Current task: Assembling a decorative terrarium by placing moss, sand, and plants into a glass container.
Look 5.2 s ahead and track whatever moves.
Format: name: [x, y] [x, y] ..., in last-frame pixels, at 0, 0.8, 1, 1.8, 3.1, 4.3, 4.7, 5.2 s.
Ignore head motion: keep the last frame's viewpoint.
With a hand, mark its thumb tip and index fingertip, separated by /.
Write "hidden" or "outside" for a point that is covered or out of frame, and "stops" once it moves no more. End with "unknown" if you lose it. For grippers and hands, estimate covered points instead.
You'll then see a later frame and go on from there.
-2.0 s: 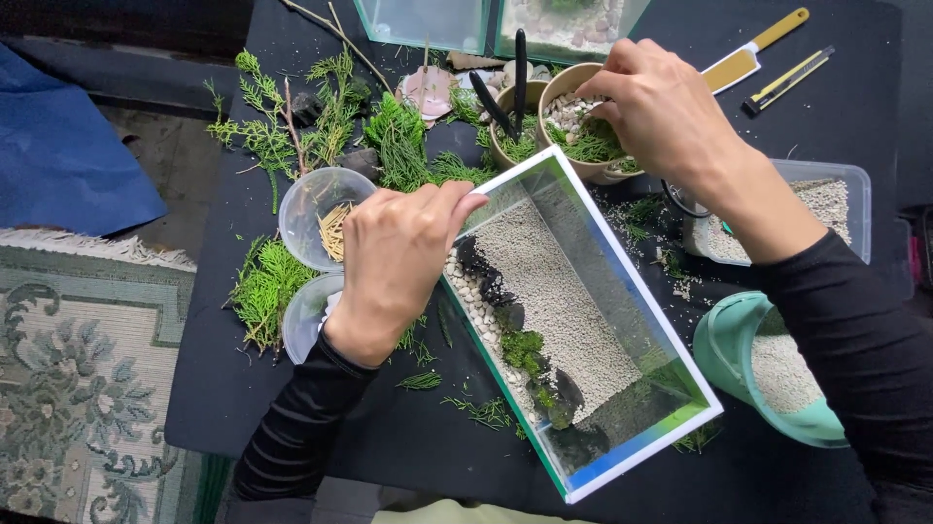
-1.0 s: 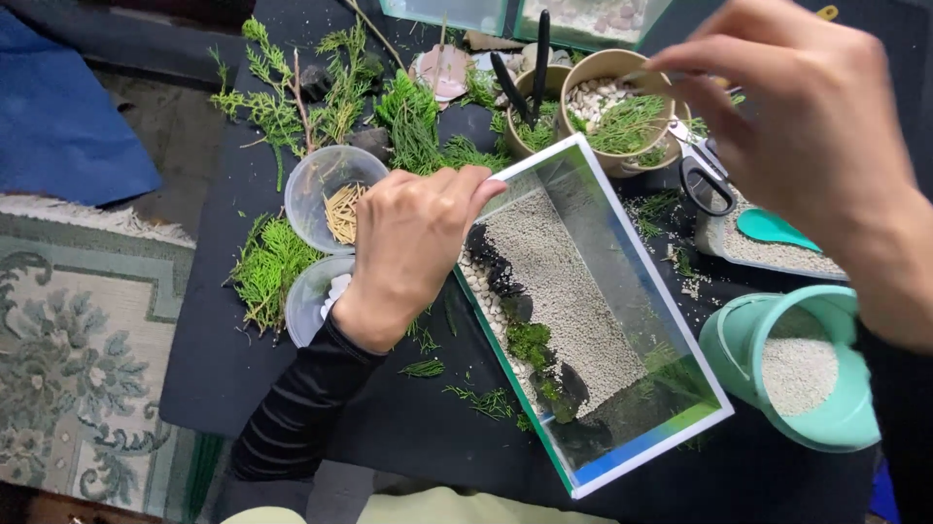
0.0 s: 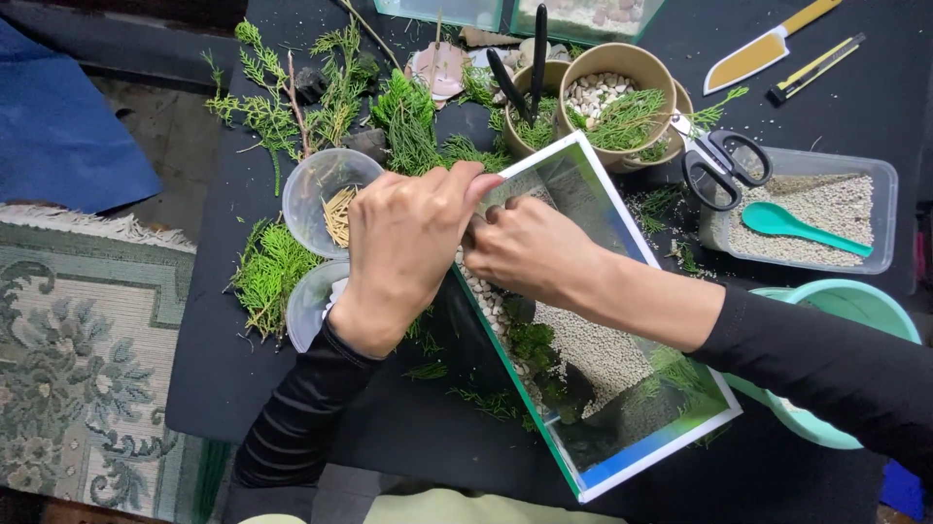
metal tweezers: [478, 221] [480, 215] [476, 222] hidden [652, 179] [635, 89] [733, 72] [502, 225]
right hand: [495, 249]/[492, 245] [517, 229]/[488, 212] [496, 221]/[499, 222] [483, 233]/[503, 249] [615, 204]/[583, 170] [613, 103]/[618, 88] [668, 82]/[671, 65] [553, 241]/[521, 238]

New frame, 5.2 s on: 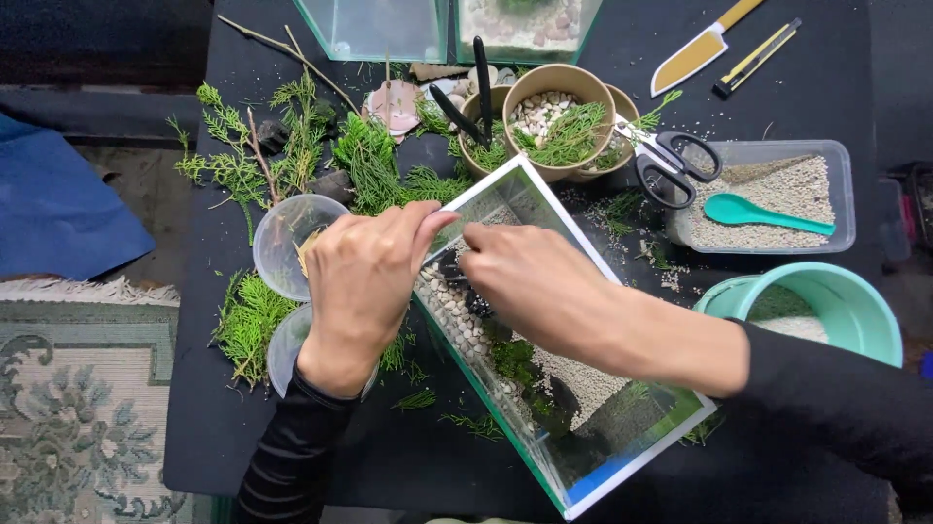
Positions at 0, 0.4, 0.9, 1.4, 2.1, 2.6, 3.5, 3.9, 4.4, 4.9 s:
metal tweezers: [464, 255] [442, 250] [441, 250] [438, 253] [436, 256] stops
right hand: [514, 264]/[484, 265] [484, 260]/[473, 269] [484, 260]/[476, 269] [481, 261]/[478, 275] [470, 267]/[470, 278] stops

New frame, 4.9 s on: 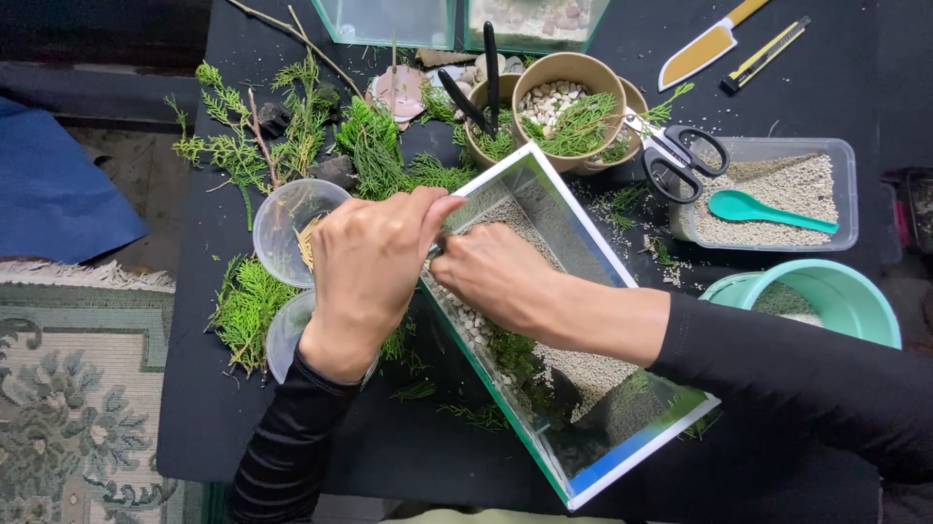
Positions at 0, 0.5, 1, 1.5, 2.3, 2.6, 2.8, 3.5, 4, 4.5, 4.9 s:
metal tweezers: [436, 247] [542, 214] [633, 87] [611, 91] [614, 85] [594, 175] [481, 247] [435, 246] stops
right hand: [471, 259]/[470, 268] [547, 229]/[506, 221] [600, 98]/[609, 84] [581, 104]/[596, 90] [587, 94]/[594, 79] [567, 195]/[553, 186] [514, 253]/[512, 270] [473, 256]/[465, 262] [471, 257]/[461, 263] stops

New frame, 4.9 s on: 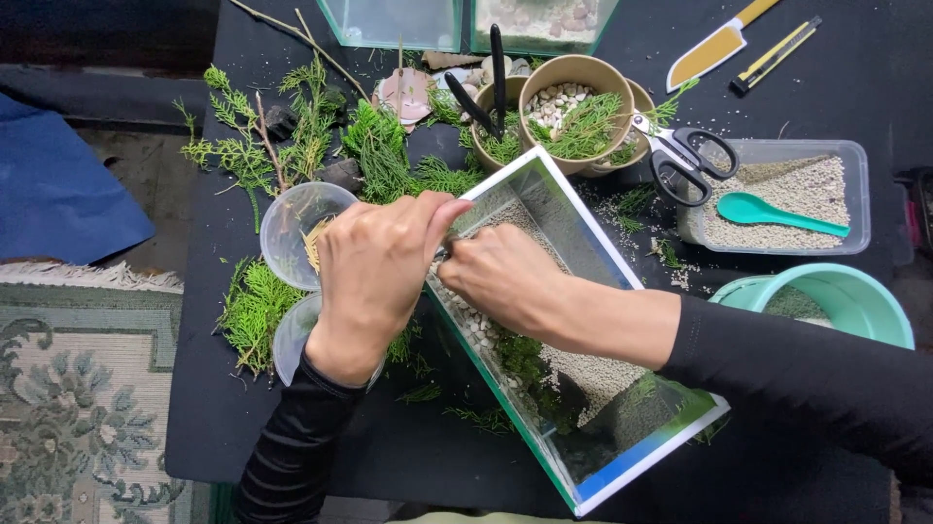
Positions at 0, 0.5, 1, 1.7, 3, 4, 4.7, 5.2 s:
metal tweezers: [442, 252] [442, 250] [439, 251] [441, 250] [593, 103] hidden [456, 239] [444, 247]
right hand: [473, 264]/[465, 267] [472, 259]/[458, 261] [471, 262]/[466, 264] [472, 256]/[473, 269] [586, 119]/[583, 101] [514, 253]/[504, 280] [498, 244]/[496, 258] [484, 270]/[483, 272]

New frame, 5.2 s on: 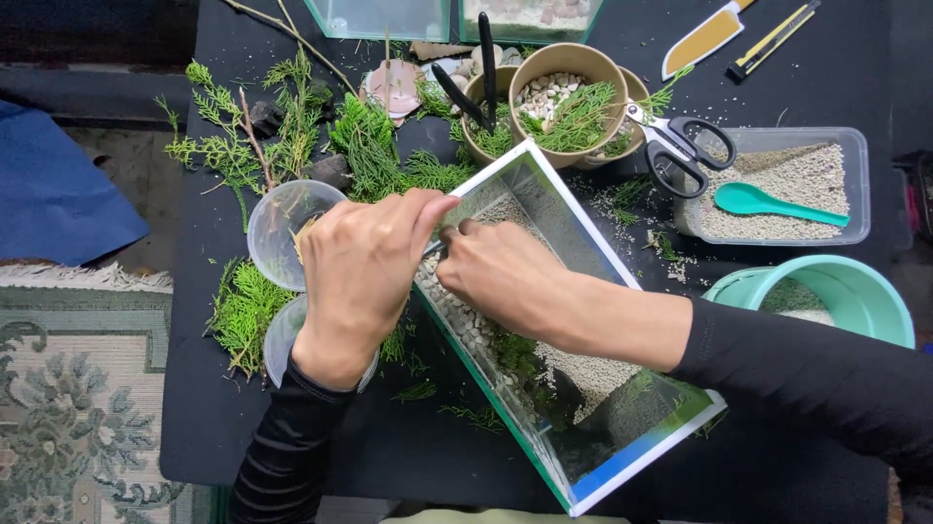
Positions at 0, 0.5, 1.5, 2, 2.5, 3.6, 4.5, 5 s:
metal tweezers: [436, 246] [435, 249] [433, 249] [435, 249] [436, 245] [678, 91] [574, 72] [577, 70]
right hand: [476, 268]/[476, 270] [468, 273]/[470, 275] [457, 265]/[472, 272] [455, 268]/[472, 275] [468, 256]/[470, 271] [654, 110]/[630, 82] [576, 67]/[590, 70] [577, 79]/[583, 63]

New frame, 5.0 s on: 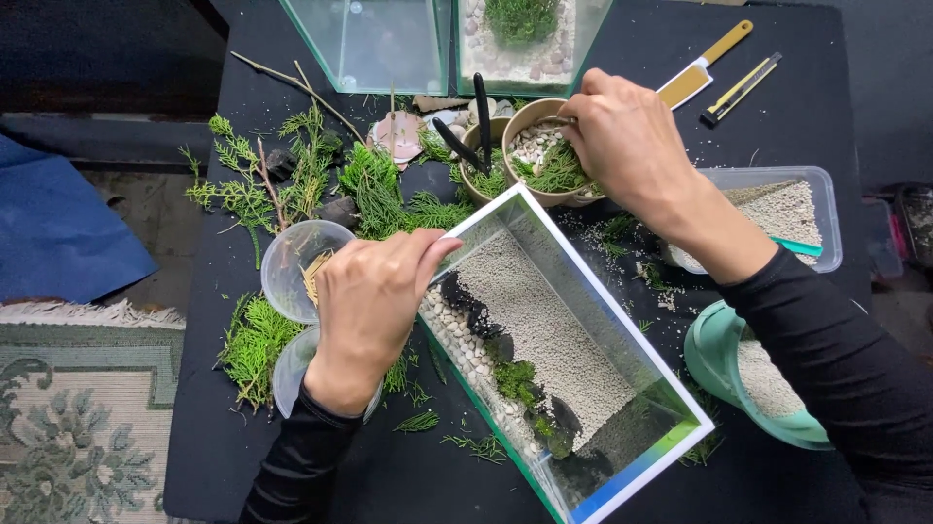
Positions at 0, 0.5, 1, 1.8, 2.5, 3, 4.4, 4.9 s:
metal tweezers: [563, 121] [560, 120] [569, 117] [517, 309] [486, 340] [485, 332] [632, 340] [744, 398]
left hand: [455, 245]/[439, 240] [454, 245]/[438, 242] [455, 245]/[437, 242] [456, 243]/[440, 240] [456, 240]/[438, 238] [457, 242]/[438, 237] [455, 243]/[436, 239] [463, 240]/[442, 216]
right hand: [563, 128]/[568, 115] [564, 121]/[572, 117] [566, 127]/[570, 111] [515, 317]/[508, 302] [520, 372]/[525, 373] [521, 356]/[525, 362] [618, 363]/[598, 331] [705, 411]/[726, 381]

